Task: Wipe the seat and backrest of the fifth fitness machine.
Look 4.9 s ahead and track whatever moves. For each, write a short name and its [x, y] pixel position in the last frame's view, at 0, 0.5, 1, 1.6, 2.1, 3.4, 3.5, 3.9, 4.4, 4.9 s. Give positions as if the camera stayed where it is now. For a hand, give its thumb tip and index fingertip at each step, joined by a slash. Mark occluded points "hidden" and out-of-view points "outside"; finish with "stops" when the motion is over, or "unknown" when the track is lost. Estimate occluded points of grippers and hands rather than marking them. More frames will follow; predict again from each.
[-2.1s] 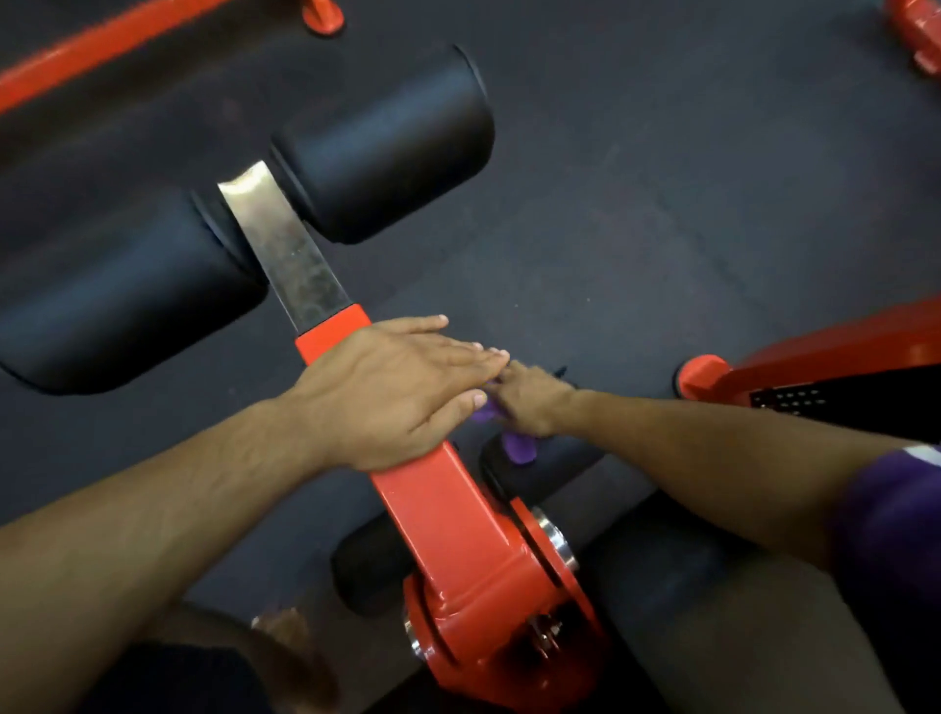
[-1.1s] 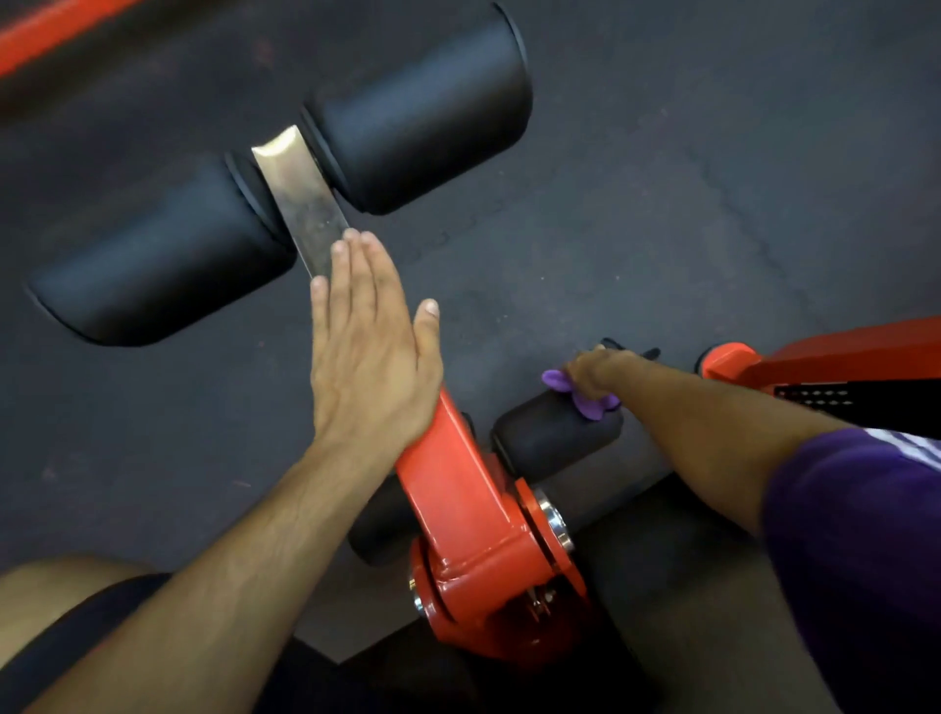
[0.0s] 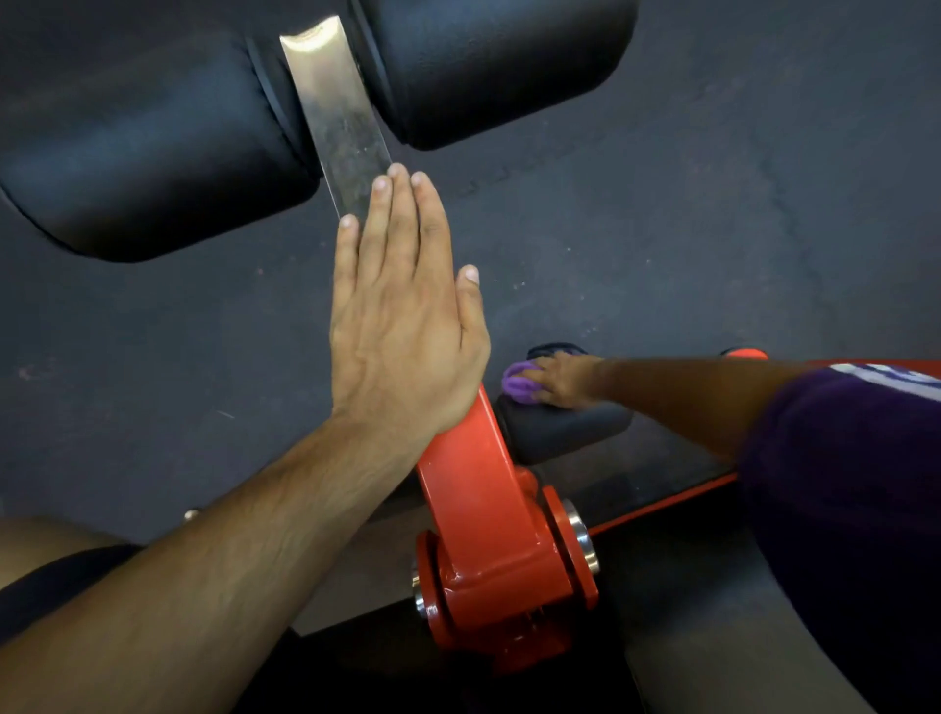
purple and black cleaning cloth: [526, 380] [576, 368] [521, 376] [549, 393] [558, 399] [556, 377] [521, 371] [592, 376] [569, 418] [543, 383]
right hand: [541, 403]/[519, 377] [601, 393]/[568, 370] [542, 416]/[503, 396] [592, 434]/[555, 417] [620, 424]/[585, 430] [572, 369]/[529, 366] [548, 379]/[503, 375] [629, 384]/[579, 396] [606, 470]/[579, 475] [563, 389]/[537, 387]

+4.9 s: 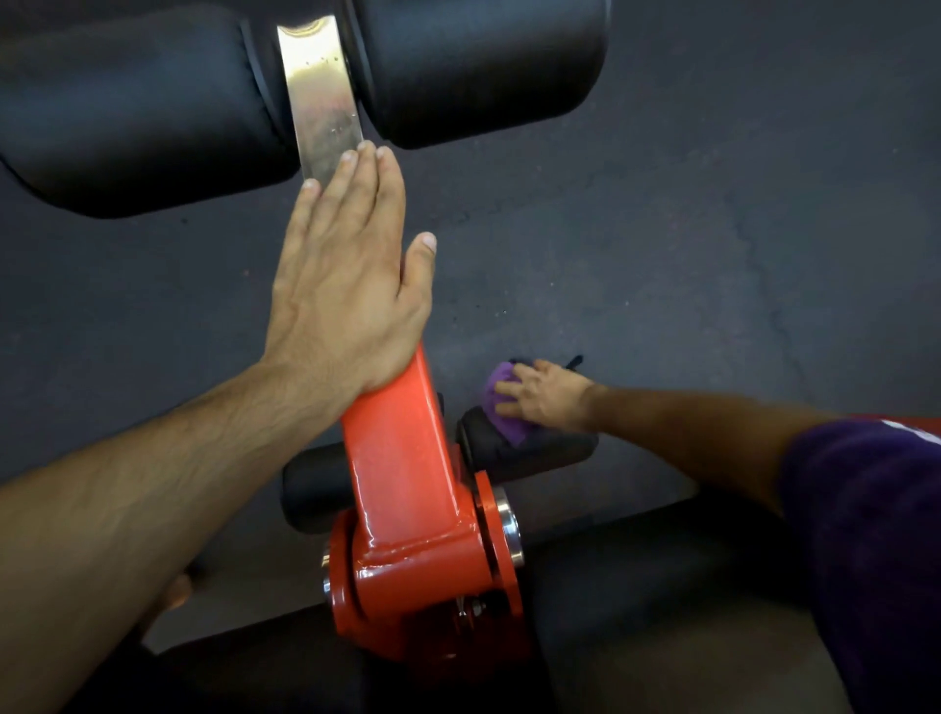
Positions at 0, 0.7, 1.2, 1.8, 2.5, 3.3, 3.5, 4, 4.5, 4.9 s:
purple and black cleaning cloth: [509, 400] [614, 398] [542, 457] [554, 383] [332, 506] [326, 429] [303, 448] [367, 432] [380, 431] [335, 451]
left hand: [417, 234]/[375, 145] [419, 231]/[374, 144] [421, 233]/[376, 146] [424, 228]/[376, 148] [206, 378]/[180, 295] [293, 488]/[296, 442] [301, 490]/[296, 448] [302, 487]/[287, 445] [308, 519]/[292, 449] [304, 476]/[295, 453]
right hand: [527, 409]/[503, 404] [640, 430]/[601, 425] [560, 445]/[517, 445] [574, 407]/[544, 384] [359, 533]/[292, 404] [342, 450]/[331, 402] [283, 468]/[323, 438] [357, 438]/[373, 430] [367, 429]/[392, 419] [310, 457]/[345, 429]

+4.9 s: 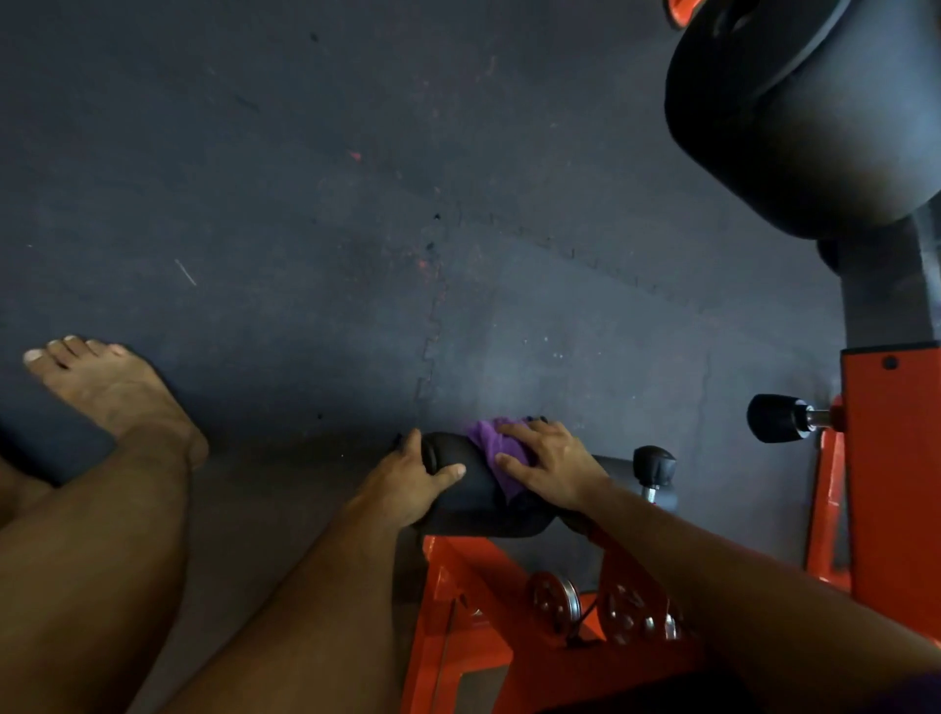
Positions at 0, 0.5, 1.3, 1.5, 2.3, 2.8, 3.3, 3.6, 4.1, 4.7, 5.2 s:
purple and black cleaning cloth: [503, 453] [452, 437] [503, 461] [507, 450] [494, 426] [494, 474] [541, 498] [601, 416] hidden hidden hidden
left hand: [462, 467]/[412, 424] [448, 529]/[410, 425] [470, 513]/[409, 423] [470, 483]/[412, 427] [460, 453]/[412, 429] [445, 416]/[409, 417] [496, 383]/[469, 366] [415, 323]/[394, 287] unknown
right hand: [494, 453]/[496, 427] [442, 443]/[448, 425] [492, 478]/[497, 443] [490, 427]/[504, 435] [489, 426]/[490, 415] [491, 526]/[483, 474] [535, 501]/[540, 458] [613, 401]/[626, 377] unknown

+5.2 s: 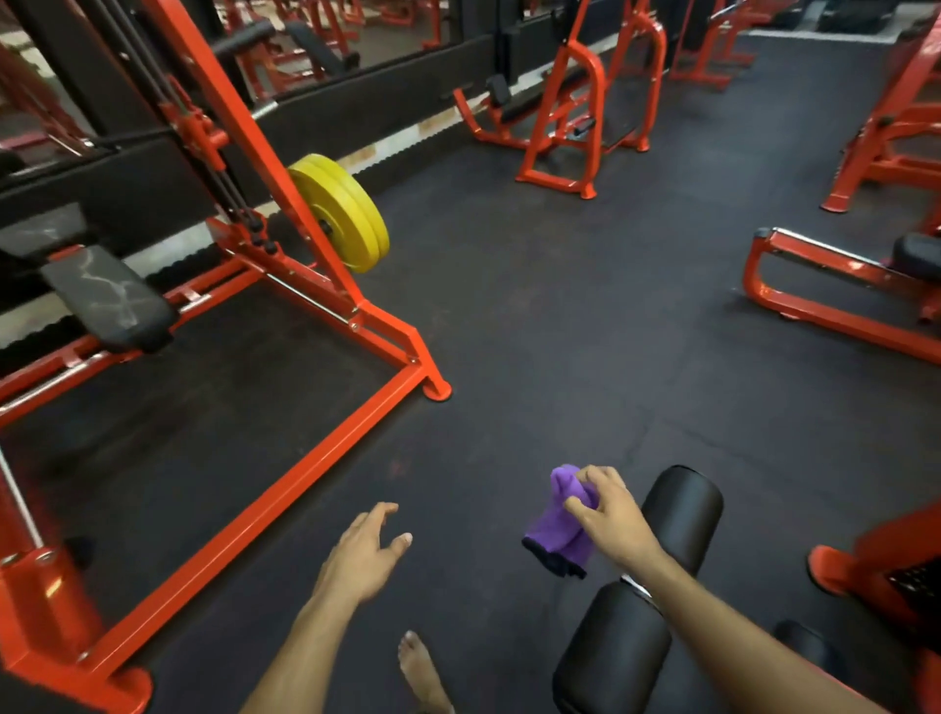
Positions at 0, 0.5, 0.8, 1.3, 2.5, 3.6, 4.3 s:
purple and black cleaning cloth: [562, 524] [529, 446] [522, 376] [538, 263] [482, 139] [370, 95] [288, 80]
left hand: [406, 535]/[398, 508] [407, 433]/[408, 417] [439, 374]/[442, 363] [450, 271]/[447, 266] [423, 157]/[414, 157] [340, 125]/[330, 125] [288, 82]/[281, 88]
right hand: [573, 503]/[581, 504] [544, 435]/[544, 428] [547, 370]/[545, 354] [534, 252]/[540, 240] [478, 131]/[477, 130] [367, 92]/[366, 89] [280, 72]/[285, 70]

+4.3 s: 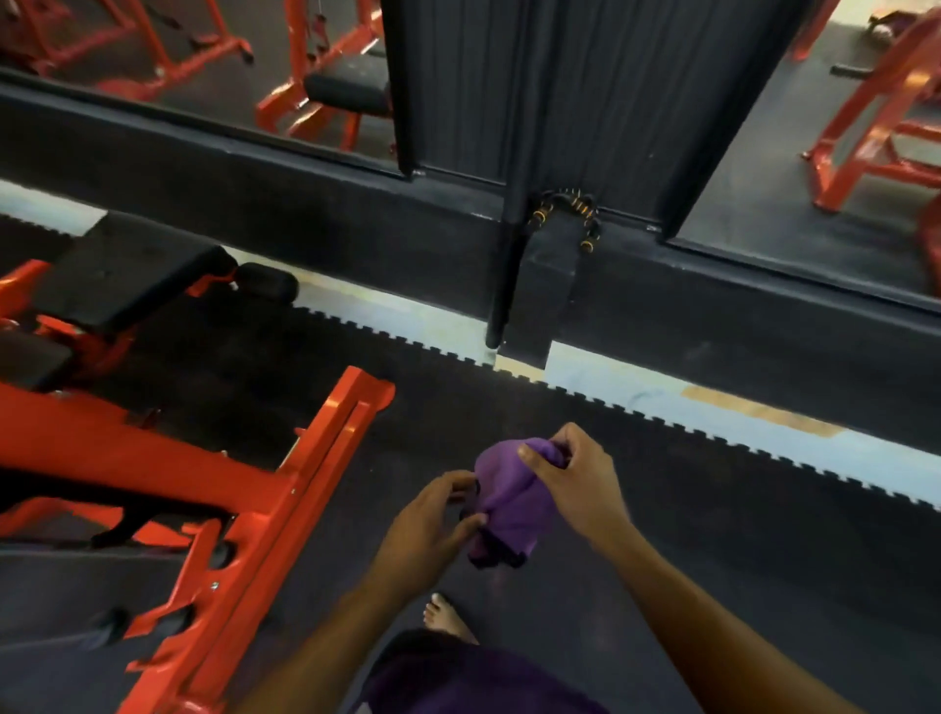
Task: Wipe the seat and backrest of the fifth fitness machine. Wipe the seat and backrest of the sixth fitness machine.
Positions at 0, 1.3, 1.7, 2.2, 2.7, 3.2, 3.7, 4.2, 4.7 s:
purple and black cleaning cloth: [513, 498] [288, 231] [234, 200] [192, 187] [182, 172] [169, 175] [190, 165] [201, 132] [220, 137]
left hand: [487, 515]/[477, 480] [285, 280]/[269, 264] [223, 217]/[210, 218] [182, 210]/[167, 200] [163, 218]/[147, 201] [153, 204]/[140, 187] [144, 202]/[142, 174] [178, 167]/[175, 169] [199, 127]/[180, 137]
right hand: [526, 446]/[551, 456] [276, 190]/[252, 189] [204, 168]/[188, 168] [165, 152]/[160, 150] [156, 143]/[147, 140] [175, 135]/[166, 134] [196, 134]/[187, 127] [180, 86]/[176, 85] [216, 116]/[209, 126]

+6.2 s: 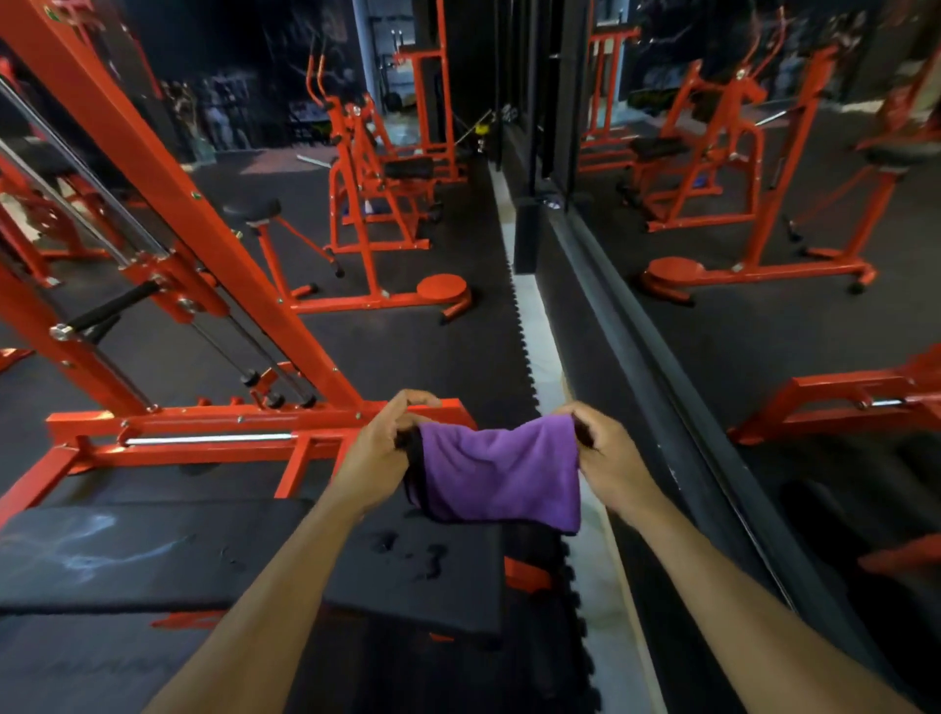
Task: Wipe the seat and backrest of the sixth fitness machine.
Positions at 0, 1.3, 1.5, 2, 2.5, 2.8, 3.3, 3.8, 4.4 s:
purple and black cleaning cloth: [497, 471] [522, 539] [534, 523] [498, 509] [503, 528] [496, 470] [498, 482] [507, 609] [508, 601]
left hand: [399, 457]/[434, 420] [408, 531]/[413, 500] [452, 487]/[443, 467] [455, 501]/[447, 477] stops
right hand: [557, 442]/[544, 430] [515, 525]/[510, 518] [533, 508]/[532, 507] [490, 498]/[504, 486] [496, 506]/[504, 514] [493, 462]/[495, 467] [493, 470]/[502, 472] [509, 590]/[517, 586] [507, 579]/[513, 578]

